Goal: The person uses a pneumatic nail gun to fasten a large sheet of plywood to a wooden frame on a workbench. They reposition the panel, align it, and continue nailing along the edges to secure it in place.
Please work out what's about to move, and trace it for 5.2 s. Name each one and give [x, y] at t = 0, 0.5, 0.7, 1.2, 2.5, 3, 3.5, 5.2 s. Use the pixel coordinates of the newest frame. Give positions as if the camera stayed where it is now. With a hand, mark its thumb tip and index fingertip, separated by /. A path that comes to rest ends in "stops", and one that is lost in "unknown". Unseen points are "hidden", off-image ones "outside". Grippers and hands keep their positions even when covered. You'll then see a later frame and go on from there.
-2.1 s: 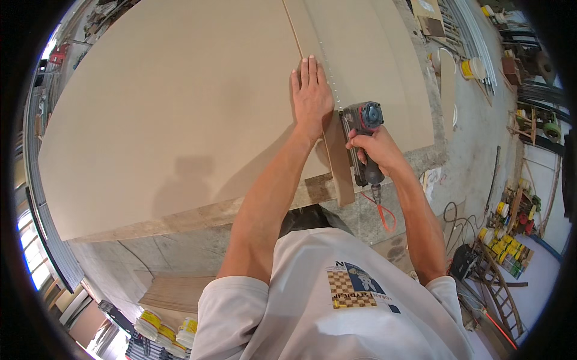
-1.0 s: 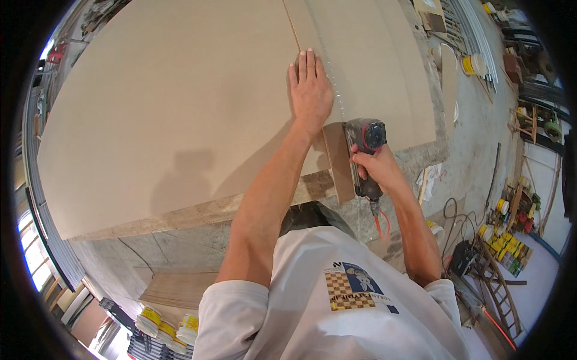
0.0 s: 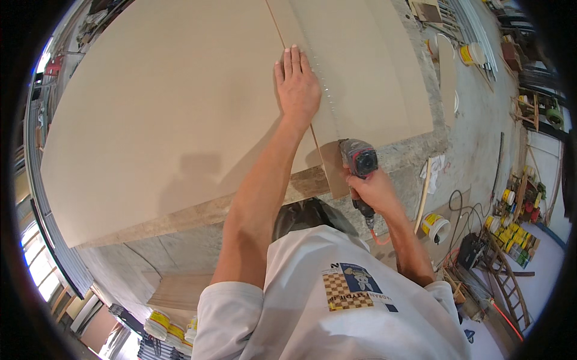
pneumatic nail gun: [360, 167] [364, 176] [366, 178] [369, 181] [308, 14] [425, 30] [474, 175] [441, 125]
long narrow wooden strip: [310, 90] [312, 92] [311, 90] [310, 90] [309, 68] [308, 77] [326, 85] [425, 95]
left hand: [309, 71]/[301, 52] [310, 70]/[303, 52] [309, 71]/[302, 51] [308, 71]/[300, 52] [316, 75]/[308, 53] [310, 72]/[303, 53] [336, 80]/[318, 57] [367, 150]/[371, 127]
right hand: [348, 175]/[348, 176] [352, 188]/[350, 181] [347, 187]/[351, 190] [347, 190]/[351, 190] [312, 22]/[313, 23] [416, 32]/[408, 26] [454, 167]/[454, 163] [427, 134]/[440, 120]

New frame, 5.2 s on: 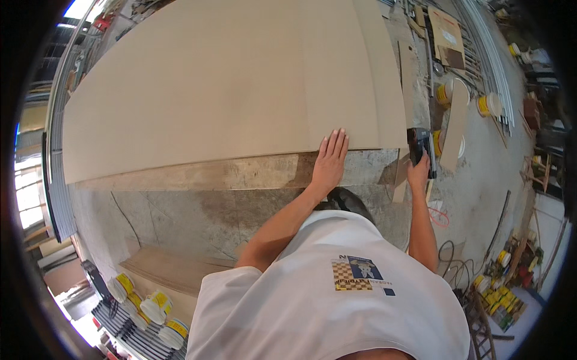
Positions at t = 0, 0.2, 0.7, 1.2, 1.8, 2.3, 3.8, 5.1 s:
pneumatic nail gun: [419, 148] [420, 152] [423, 152] [419, 147] [346, 193] [314, 168] [311, 166] [427, 198]
left hand: [339, 157]/[344, 136] [344, 160]/[349, 136] [392, 150]/[391, 123] [323, 111]/[330, 96] [362, 119]/[375, 106] [362, 119]/[376, 103] [362, 118]/[375, 103] [373, 120]/[368, 92]
right hand: [410, 161]/[427, 150] [406, 175]/[421, 167] [404, 189]/[413, 186] [405, 143]/[421, 137] [339, 212]/[346, 212] [308, 192]/[317, 183] [306, 190]/[311, 183] [415, 199]/[412, 203]

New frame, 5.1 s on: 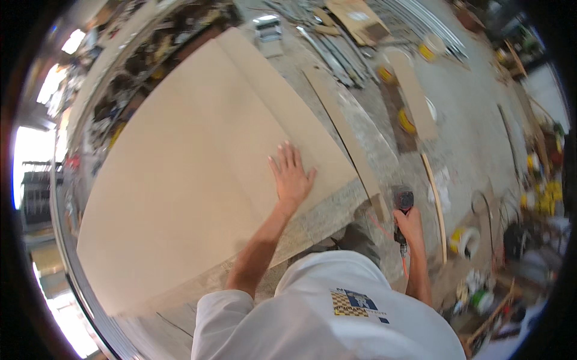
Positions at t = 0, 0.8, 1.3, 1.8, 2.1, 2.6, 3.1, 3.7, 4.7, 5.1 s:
pneumatic nail gun: [402, 207] [374, 143] stops
left hand: [314, 167]/[295, 146] [338, 201]/[320, 185] [309, 187]/[290, 172] [268, 203]/[250, 191] [284, 223]/[264, 213] [304, 210]/[280, 206] [306, 198]/[281, 199] [308, 205]/[283, 216] [404, 217]/[397, 237] [399, 215]/[400, 215]
right hand: [395, 210]/[396, 215] [366, 161]/[371, 140] [407, 214]/[411, 204] [398, 221]/[400, 214] [401, 215]/[401, 209] [436, 217]/[434, 211] [451, 207]/[449, 204] [458, 155]/[455, 153] [425, 115]/[422, 117] [424, 98]/[422, 99]

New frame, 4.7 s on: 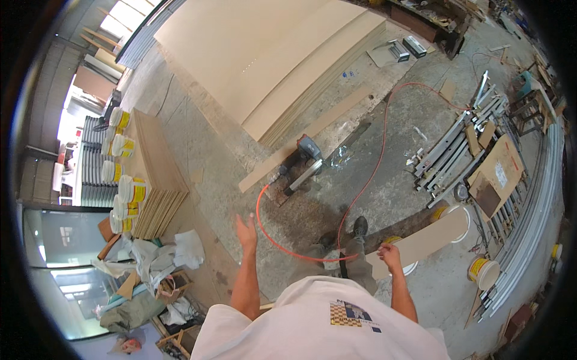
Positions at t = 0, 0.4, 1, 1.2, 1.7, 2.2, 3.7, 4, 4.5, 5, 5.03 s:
pneumatic nail gun: [300, 161] [300, 161] [300, 151] [304, 152] [304, 153] [334, 93] [353, 14] hidden hidden hidden hidden
left hand: [251, 215]/[236, 213] [260, 218]/[262, 221] [283, 166]/[275, 148] [291, 158]/[289, 143] [287, 161]/[284, 151] [315, 107]/[312, 106] [329, 16]/[326, 18] [329, 15]/[322, 18] outside/[318, 2] outside outside
right hand: [381, 248]/[380, 245] [405, 248]/[404, 246] [409, 262]/[407, 262] [417, 246]/[415, 246] [456, 190]/[454, 190] [471, 124]/[469, 125] [444, 48]/[445, 50] [406, 13]/[406, 14] outside outside outside

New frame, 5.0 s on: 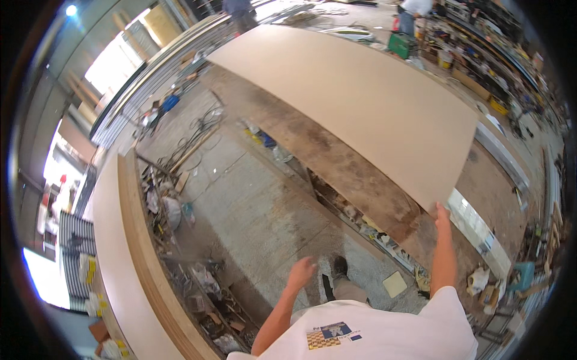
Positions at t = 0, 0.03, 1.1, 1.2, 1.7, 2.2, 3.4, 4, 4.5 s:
large plywood sheet: [365, 97] [364, 98] [324, 183] [317, 188] [299, 217] [263, 273] [261, 320] [257, 275] [240, 244]
left hand: [314, 265]/[311, 259] [318, 264]/[315, 257] [253, 301]/[258, 299] [238, 306]/[243, 306] [234, 311]/[238, 311] [187, 329]/[188, 329] outside outside outside
right hand: [439, 198]/[436, 202] [438, 200]/[435, 203] [402, 301]/[383, 304] [438, 295]/[428, 294] [442, 228]/[444, 232] [413, 302]/[413, 301] outside [334, 331]/[330, 333] [344, 192]/[345, 198]

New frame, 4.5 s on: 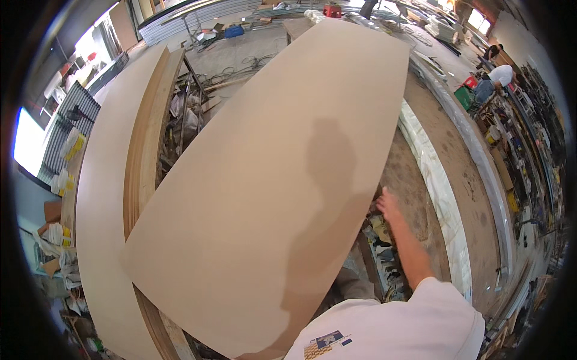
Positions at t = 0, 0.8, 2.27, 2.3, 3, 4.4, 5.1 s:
large plywood sheet: [275, 180] [276, 155] [146, 132] [142, 134] [137, 127] [113, 170] [115, 137]
left hand: [228, 344]/[228, 347] [199, 133]/[190, 130] [74, 123]/[73, 137] [70, 128]/[70, 143] [100, 161]/[91, 154] [141, 171]/[126, 175] [133, 179]/[119, 181]
right hand: [385, 187]/[380, 193] [407, 137]/[402, 142] [288, 100]/[283, 106] [280, 100]/[276, 106] [187, 89]/[189, 90] [152, 109]/[156, 104] [141, 108]/[154, 99]

